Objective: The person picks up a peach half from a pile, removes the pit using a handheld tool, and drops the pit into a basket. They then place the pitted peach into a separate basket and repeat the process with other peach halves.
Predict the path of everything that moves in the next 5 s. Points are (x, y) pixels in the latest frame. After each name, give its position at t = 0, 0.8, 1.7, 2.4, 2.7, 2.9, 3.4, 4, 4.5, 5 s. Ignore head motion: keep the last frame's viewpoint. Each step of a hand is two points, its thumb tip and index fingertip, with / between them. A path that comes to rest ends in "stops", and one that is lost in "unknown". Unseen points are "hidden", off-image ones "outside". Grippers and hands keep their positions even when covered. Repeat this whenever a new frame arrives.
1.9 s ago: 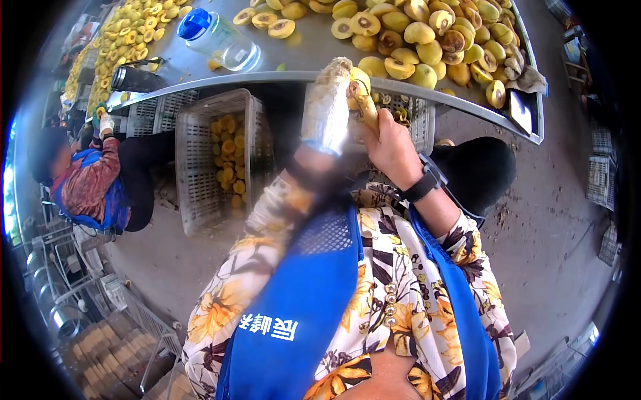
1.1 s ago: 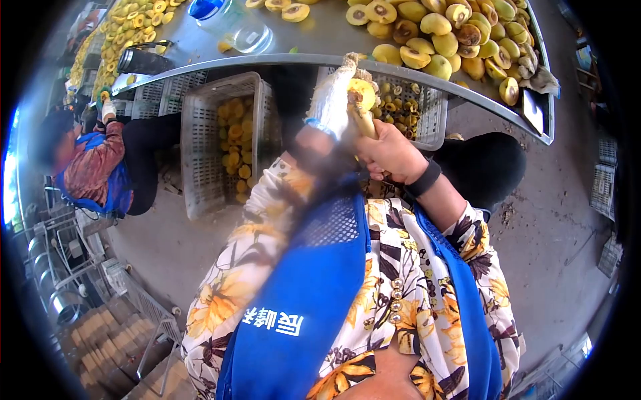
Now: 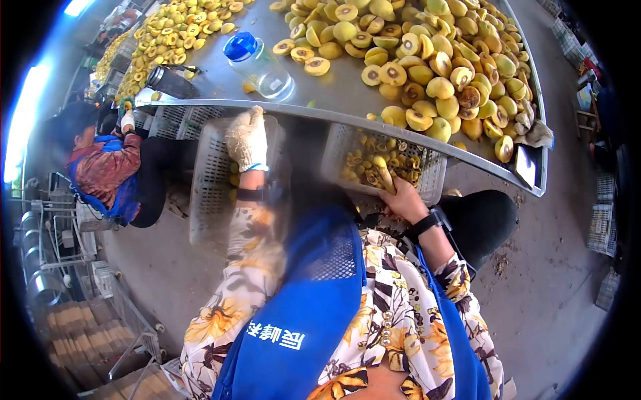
wooden-handled pitting tool: (386, 177) (419, 154) (384, 162) (373, 163) (373, 168) (370, 173) (370, 176) (365, 172) (358, 177) (333, 162)
yellow peach half: (317, 66) (330, 77) (371, 147) (366, 144) (373, 147) (372, 150) (375, 149) hidden hidden hidden
yellow peach half: (248, 87) (248, 87) (248, 87) (248, 87) (248, 87) (248, 87) (248, 87) (248, 87) (266, 106) (291, 132)
left hand: (257, 108)/(261, 112) (337, 85)/(337, 76) (366, 133)/(371, 124) (360, 120)/(373, 130) (368, 128)/(373, 134) (367, 127)/(378, 132) (372, 132)/(380, 134) (230, 113)/(226, 115) (255, 78)/(250, 77) (266, 112)/(290, 114)
right hand: (378, 189)/(380, 184) (403, 161)/(402, 156) (376, 174)/(388, 174) (362, 178)/(363, 183) (362, 185)/(363, 189) (361, 188)/(362, 191) (361, 194)/(361, 192) (356, 188)/(359, 189) (349, 191)/(353, 191) (328, 173)/(345, 170)

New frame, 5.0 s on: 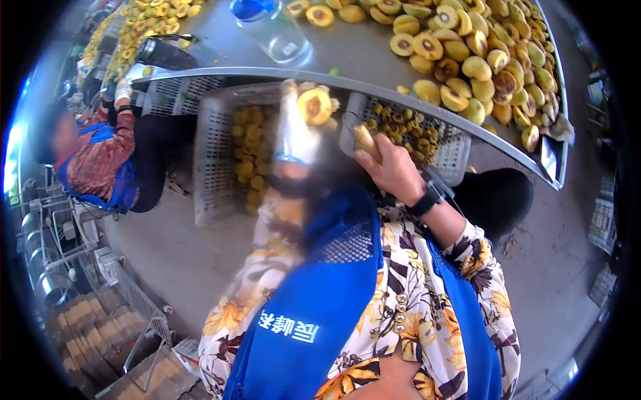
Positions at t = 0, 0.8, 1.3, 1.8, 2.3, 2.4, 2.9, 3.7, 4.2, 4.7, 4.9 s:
wooden-handled pitting tool: (366, 142) (394, 134) (393, 143) (437, 125) (407, 143) (407, 146) (407, 158) (407, 158) (430, 123) (404, 136) (404, 135)
yellow peach half: (314, 106) (389, 113) (391, 121) (408, 125) (393, 125) (398, 126) (405, 136) (408, 134) (395, 129) (315, 111) hidden
left hand: (284, 83)/(312, 84) (372, 86)/(395, 101) (382, 89)/(400, 106) (384, 82)/(409, 95) (375, 87)/(400, 102) (379, 88)/(404, 103) (415, 101)/(423, 109) (406, 101)/(416, 115) (380, 98)/(397, 108) (315, 100)/(310, 98) (322, 65)/(311, 54)
right hand: (360, 155)/(377, 151) (391, 154)/(401, 153) (386, 157)/(398, 160) (417, 128)/(415, 126) (398, 155)/(409, 152) (400, 158)/(410, 154) (401, 172)/(407, 169) (397, 176)/(399, 177) (411, 132)/(413, 130) (397, 147)/(411, 152) (398, 146)/(408, 149)

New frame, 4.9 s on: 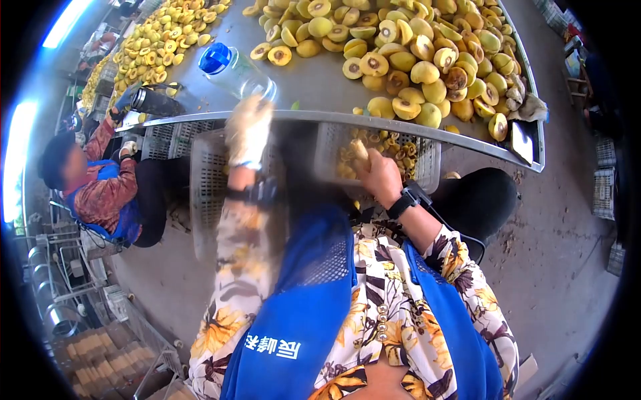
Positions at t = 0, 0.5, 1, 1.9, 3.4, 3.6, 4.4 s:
wooden-handled pitting tool: (360, 152) (386, 147) (382, 119) (367, 147) (349, 164) (363, 170) (399, 113)
yellow peach half: (353, 68) (346, 75) (358, 136) (341, 133) (336, 135) hidden hidden
left hand: (274, 103)/(265, 95) (354, 82)/(353, 69) (356, 118)/(365, 121) (320, 114)/(350, 118) (316, 112)/(331, 120) (259, 113)/(259, 116) (363, 122)/(377, 104)
right hand: (355, 163)/(367, 165) (371, 155)/(382, 147) (368, 130)/(368, 131) (356, 155)/(368, 154) (350, 186)/(347, 191) (357, 187)/(359, 185) (390, 119)/(383, 119)

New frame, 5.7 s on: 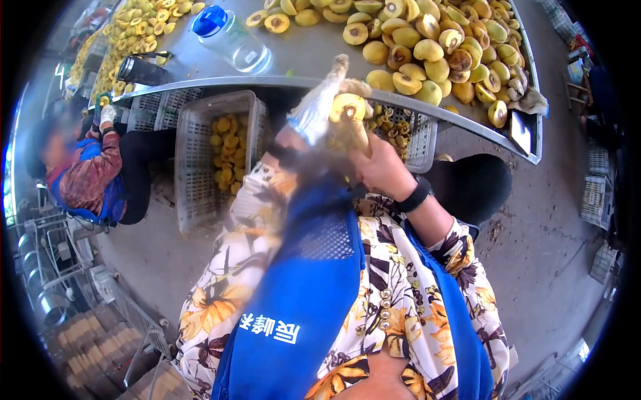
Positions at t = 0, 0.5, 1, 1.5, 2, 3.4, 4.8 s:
wooden-handled pitting tool: (359, 135) (356, 137) (356, 135) (364, 134) (390, 127) (364, 132) (374, 140)
yellow peach half: (348, 108) (358, 111) (363, 108) hidden hidden hidden hidden
yellow peach half: (356, 33) (356, 33) (356, 33) (356, 33) (354, 29) (359, 103) hidden
left hand: (343, 65)/(366, 91) (353, 85)/(363, 90) (358, 82)/(368, 89) (265, 61)/(261, 59) (352, 34)/(356, 28) (339, 60)/(368, 84) (389, 60)/(382, 48)
right hand: (351, 150)/(355, 149) (344, 157)/(344, 154) (347, 157)/(346, 154) (354, 150)/(355, 148) (378, 137)/(378, 131) (354, 147)/(362, 145) (366, 155)/(370, 156)

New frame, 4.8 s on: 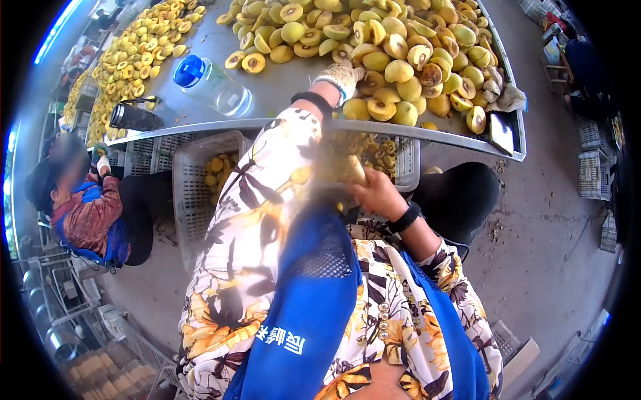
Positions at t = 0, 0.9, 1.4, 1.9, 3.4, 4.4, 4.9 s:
wooden-handled pitting tool: (356, 170) (350, 145) (351, 150) (352, 162) (365, 170) (352, 149) (348, 160)
yellow peach half: (353, 82) (339, 124) (342, 126) (349, 136) hidden hidden hidden
yellow-green peach half: (356, 110) (356, 110) (356, 110) (356, 110) (370, 112) (323, 130) (335, 139)
left hand: (364, 86)/(356, 75) (309, 97)/(337, 105) (306, 100)/(341, 108) (336, 105)/(350, 115) (379, 113)/(363, 105) (301, 99)/(330, 113) (324, 106)/(344, 129)
right hand: (349, 185)/(354, 185) (348, 163)/(360, 158) (348, 169)/(359, 161) (348, 177)/(352, 172) (356, 180)/(360, 182) (346, 164)/(358, 159) (347, 177)/(357, 170)

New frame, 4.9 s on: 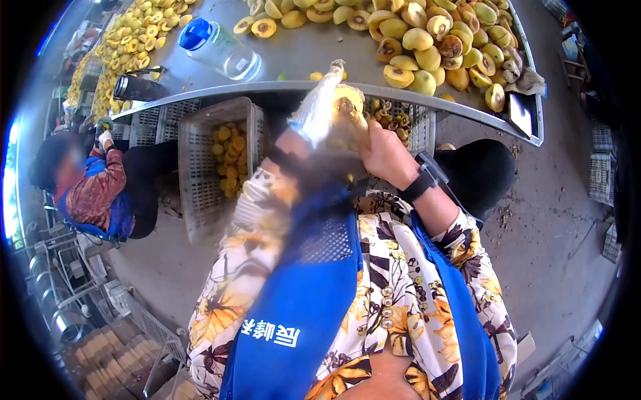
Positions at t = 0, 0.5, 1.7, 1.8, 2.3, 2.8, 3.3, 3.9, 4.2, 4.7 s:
wooden-handled pitting tool: (360, 125) (370, 111) (360, 125) (358, 128) (351, 138) (357, 138) (363, 136) (432, 109) (411, 87) (374, 116)
yellow-green peach half: (347, 102) (343, 91) (352, 101) (353, 105) (349, 114) (362, 111) hidden hidden hidden hidden
yellow peach half: (399, 76) (399, 76) (399, 76) (399, 76) (399, 76) (399, 76) (399, 76) (397, 60) (383, 92) (365, 96)
left hand: (335, 66)/(356, 91) (306, 61)/(346, 75) (331, 85)/(347, 84) (334, 84)/(352, 90) (334, 80)/(347, 93) (347, 86)/(359, 91) (246, 83)/(244, 93) (407, 71)/(394, 42) (368, 84)/(370, 68) (350, 78)/(354, 77)
right hand: (358, 143)/(369, 137) (356, 129)/(369, 122) (356, 142)/(368, 138) (355, 146)/(366, 141) (343, 156)/(347, 158) (350, 159)/(350, 159) (357, 155)/(356, 154) (412, 112)/(415, 106) (397, 92)/(390, 92) (372, 135)/(382, 129)

